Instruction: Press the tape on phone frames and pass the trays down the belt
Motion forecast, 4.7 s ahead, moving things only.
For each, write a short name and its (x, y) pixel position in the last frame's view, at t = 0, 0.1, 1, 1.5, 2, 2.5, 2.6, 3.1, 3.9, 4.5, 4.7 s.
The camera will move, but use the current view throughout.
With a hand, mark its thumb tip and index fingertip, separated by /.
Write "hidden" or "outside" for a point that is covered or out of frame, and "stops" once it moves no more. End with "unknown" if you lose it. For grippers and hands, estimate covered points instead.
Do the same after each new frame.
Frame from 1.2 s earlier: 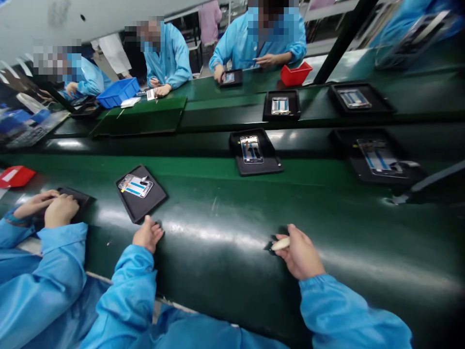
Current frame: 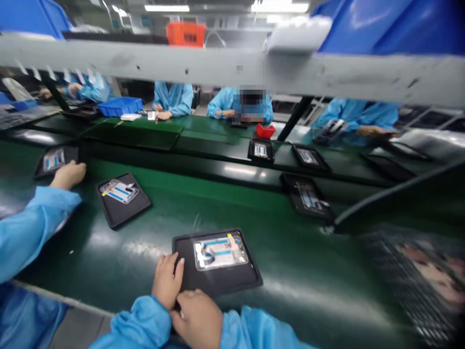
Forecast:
black tray with phone frame: (217, 262) (214, 263) (191, 267) (195, 271) stops
cream pen-shaped pressing tool: (180, 313) (181, 314) (226, 297) (220, 291) (242, 315) (233, 287) (232, 286) (228, 285) (233, 276) (222, 268) (221, 269)
left hand: (176, 256)/(177, 252) (176, 267)/(176, 258) (204, 282)/(206, 279) (205, 289)/(206, 285) (213, 293)/(213, 294) (214, 290)/(213, 289) (213, 289)/(214, 289) (213, 292)/(214, 288) (208, 268)/(207, 271) (209, 274)/(209, 267) (208, 275)/(210, 268)
right hand: (178, 310)/(179, 303) (172, 320)/(170, 312) (215, 293)/(211, 284) (214, 287)/(211, 298) (228, 274)/(227, 280) (244, 279)/(241, 271) (242, 280)/(239, 271) (222, 278)/(217, 281) (244, 255)/(236, 259) (230, 253)/(225, 250) (227, 257)/(223, 251)

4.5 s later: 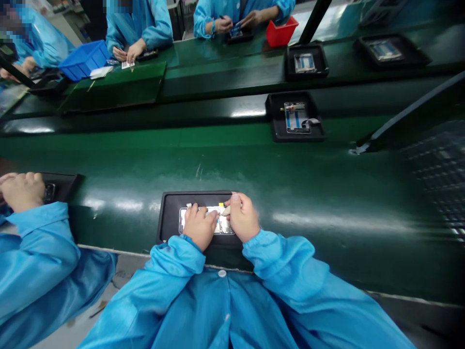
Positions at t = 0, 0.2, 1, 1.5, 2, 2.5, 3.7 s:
cream pen-shaped pressing tool: (227, 210) (226, 211) (224, 212) (223, 208) (224, 208) (225, 209) (244, 204)
left hand: (216, 217)/(216, 212) (216, 219)/(217, 213) (213, 220)/(216, 213) (214, 215)/(215, 212) (213, 214)/(210, 212) (215, 213)/(211, 215) (156, 197)/(159, 199)
right hand: (232, 196)/(229, 195) (230, 200)/(227, 196) (226, 204)/(222, 200) (228, 194)/(224, 194) (232, 194)/(229, 193) (232, 195)/(228, 193) (257, 185)/(254, 189)

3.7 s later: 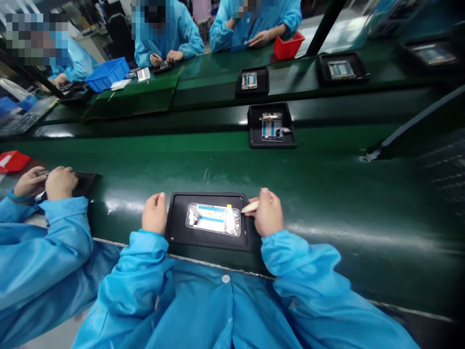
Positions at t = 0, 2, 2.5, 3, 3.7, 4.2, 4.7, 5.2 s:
black tray with phone frame: (209, 220) (87, 191) stops
black tray with phone frame: (271, 126) hidden hidden (240, 202) (218, 216) (217, 217) (215, 214) (215, 214)
cream pen-shaped pressing tool: (250, 207) hidden hidden (265, 193) (256, 220) (249, 242) hidden hidden
left hand: (166, 196)/(169, 198) (181, 204)/(174, 202) (180, 202)/(175, 201) (217, 226)/(210, 219) (179, 227)/(177, 221) (227, 233)/(229, 229) stops

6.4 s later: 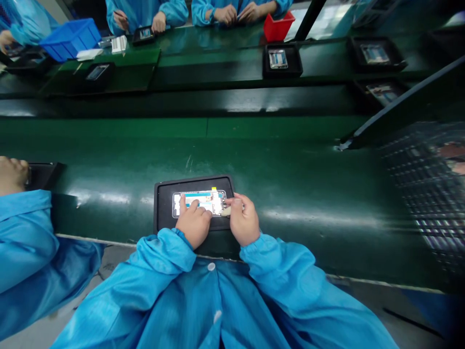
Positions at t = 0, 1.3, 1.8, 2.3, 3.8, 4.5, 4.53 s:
cream pen-shaped pressing tool: (226, 211) (226, 213) (222, 214) (223, 211) (216, 205) stops
left hand: (209, 216)/(209, 218) (208, 218)/(211, 219) (209, 218)/(211, 219) (210, 216)/(209, 218) (207, 212)/(207, 208) stops
right hand: (234, 201)/(232, 195) (236, 206)/(232, 203) (228, 208)/(224, 206) (228, 195)/(225, 198) (224, 189)/(222, 188) (223, 196)/(222, 191) (223, 196)/(222, 191)

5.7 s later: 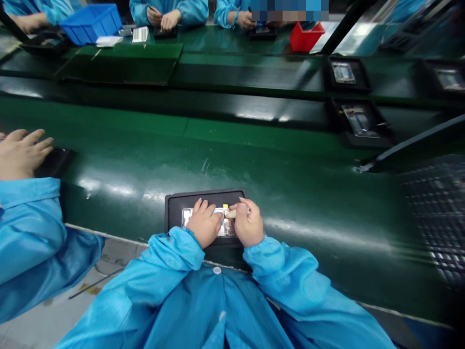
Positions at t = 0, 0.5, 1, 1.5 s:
right hand: (239, 205)/(238, 200) (240, 204)/(238, 200) (220, 208)/(216, 206) (238, 197)/(236, 194)

